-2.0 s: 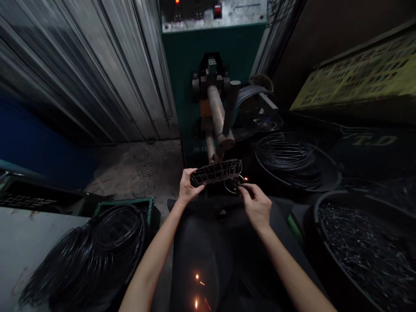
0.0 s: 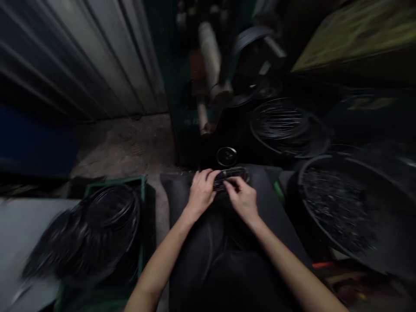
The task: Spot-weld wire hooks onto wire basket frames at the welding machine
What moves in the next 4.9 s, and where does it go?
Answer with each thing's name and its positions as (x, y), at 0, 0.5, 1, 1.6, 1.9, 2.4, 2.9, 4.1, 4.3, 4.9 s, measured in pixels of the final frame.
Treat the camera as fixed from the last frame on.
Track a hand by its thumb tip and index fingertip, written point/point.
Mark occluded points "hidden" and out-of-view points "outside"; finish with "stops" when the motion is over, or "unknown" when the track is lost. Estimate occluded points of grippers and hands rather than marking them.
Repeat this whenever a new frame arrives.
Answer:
round wire basket frame: (226, 179) (219, 153) (225, 151) (201, 146) (200, 142) (200, 141) (199, 139) (201, 142) stops
small wire hook: (225, 177) hidden hidden (207, 153) (208, 149) (207, 147) stops
right hand: (220, 182)/(219, 181) (211, 166)/(214, 162) (219, 165)/(215, 160) (209, 159)/(208, 158) (209, 155)/(209, 154) (209, 152)/(208, 151) (208, 150)/(207, 149) stops

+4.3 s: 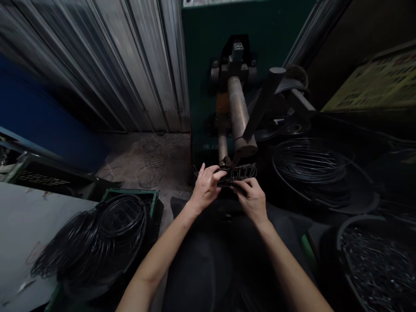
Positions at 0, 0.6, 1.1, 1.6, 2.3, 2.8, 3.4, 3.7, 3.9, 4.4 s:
round wire basket frame: (227, 174) (227, 176) (230, 177) (232, 189) (246, 220) (247, 218) (243, 218) stops
small wire hook: (232, 180) (233, 180) (234, 180) (234, 189) (321, 239) hidden hidden hidden hidden hidden
small wire hook: hidden hidden hidden hidden hidden hidden hidden (396, 295) (283, 247) (278, 249)
left hand: (218, 184)/(224, 173) (217, 184)/(224, 173) (224, 186)/(223, 170) (223, 198)/(223, 181) (230, 227)/(238, 209) (235, 224)/(239, 206) (229, 227)/(235, 207) (230, 227)/(237, 207) (228, 225)/(234, 206) (227, 223)/(231, 207)
right hand: (233, 186)/(231, 182) (233, 186)/(231, 182) (232, 186)/(232, 184) (235, 193)/(234, 194) (319, 247)/(314, 241) outside (384, 281)/(407, 297) (380, 270)/(383, 271) (304, 255)/(301, 252) (289, 258)/(286, 254)

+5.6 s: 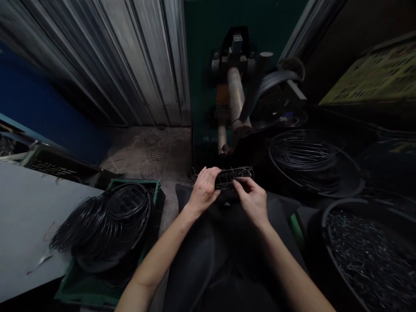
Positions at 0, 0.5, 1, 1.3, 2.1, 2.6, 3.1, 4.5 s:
round wire basket frame: (227, 179) (226, 170) (225, 164) (225, 161) (225, 157) stops
small wire hook: (233, 178) (230, 175) (230, 168) (230, 165) stops
left hand: (216, 187)/(222, 171) (215, 181)/(220, 166) (215, 175)/(220, 162) (217, 172)/(220, 158) (218, 168)/(220, 155) stops
right hand: (234, 181)/(233, 181) (232, 179)/(230, 178) (231, 174)/(230, 172) (231, 171)/(230, 169) (231, 167)/(229, 165) (230, 168)/(232, 163) (229, 166)/(228, 165) (229, 167)/(229, 165)

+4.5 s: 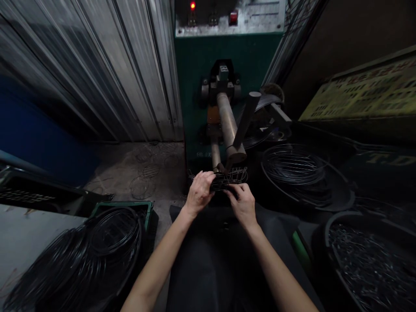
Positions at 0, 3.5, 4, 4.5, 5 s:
round wire basket frame: (220, 179) (237, 235) (242, 236) (241, 238) (237, 242)
small wire hook: hidden hidden (300, 267) (277, 279) (261, 255)
left hand: (212, 188)/(217, 176) (224, 238)/(215, 213) (235, 245)/(227, 213) (226, 250)/(223, 216) (222, 256)/(213, 212)
right hand: (226, 189)/(226, 185) (403, 284)/(397, 275) (305, 276)/(300, 263) (287, 291)/(278, 280) (270, 266)/(268, 256)

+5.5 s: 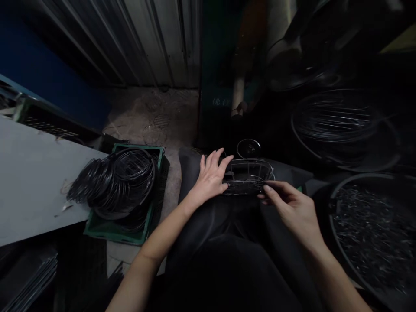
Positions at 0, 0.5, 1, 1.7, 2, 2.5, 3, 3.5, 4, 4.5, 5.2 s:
round wire basket frame: (244, 176) (245, 167) (245, 165) (239, 143) (241, 138) (241, 127) (241, 123) (242, 118) stops
small wire hook: (259, 183) (257, 169) (249, 167) (245, 151) (245, 145) (244, 137) (244, 131) (245, 127) stops
left hand: (228, 184)/(234, 157) (230, 177)/(245, 157) (231, 173)/(243, 155) (225, 157)/(241, 139) (225, 151)/(240, 133) (224, 141)/(239, 124) (224, 137)/(238, 120) (225, 132)/(239, 115) (225, 131)/(239, 114) (226, 130)/(240, 113) (229, 129)/(240, 111)
right hand: (264, 187)/(263, 184) (257, 172)/(258, 176) (250, 170)/(250, 172) (247, 154)/(245, 154) (247, 149)/(245, 149) (245, 141)/(244, 141) (244, 136)/(244, 135) (245, 131)/(245, 131) (245, 130)/(245, 130) stops

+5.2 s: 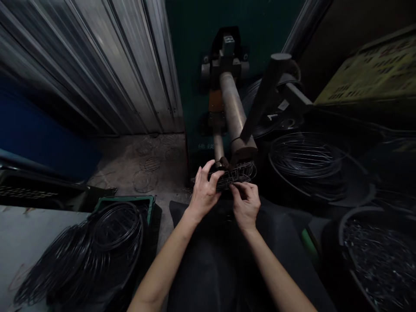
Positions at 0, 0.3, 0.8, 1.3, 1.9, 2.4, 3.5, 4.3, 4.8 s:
round wire basket frame: (229, 175) (229, 176) (229, 176) (228, 176) (230, 194) (232, 193) (224, 177) (224, 175) (225, 173)
small wire hook: (231, 181) (231, 183) (230, 181) (232, 185) (234, 190) (241, 199) (233, 185) (232, 181) (232, 180)
right hand: (234, 186)/(233, 185) (233, 190)/(235, 180) (229, 186)/(229, 183) (235, 186)/(233, 189) (237, 190)/(236, 192) (243, 203)/(239, 199) (235, 189)/(232, 185) (234, 185)/(231, 182) (234, 184)/(231, 181)

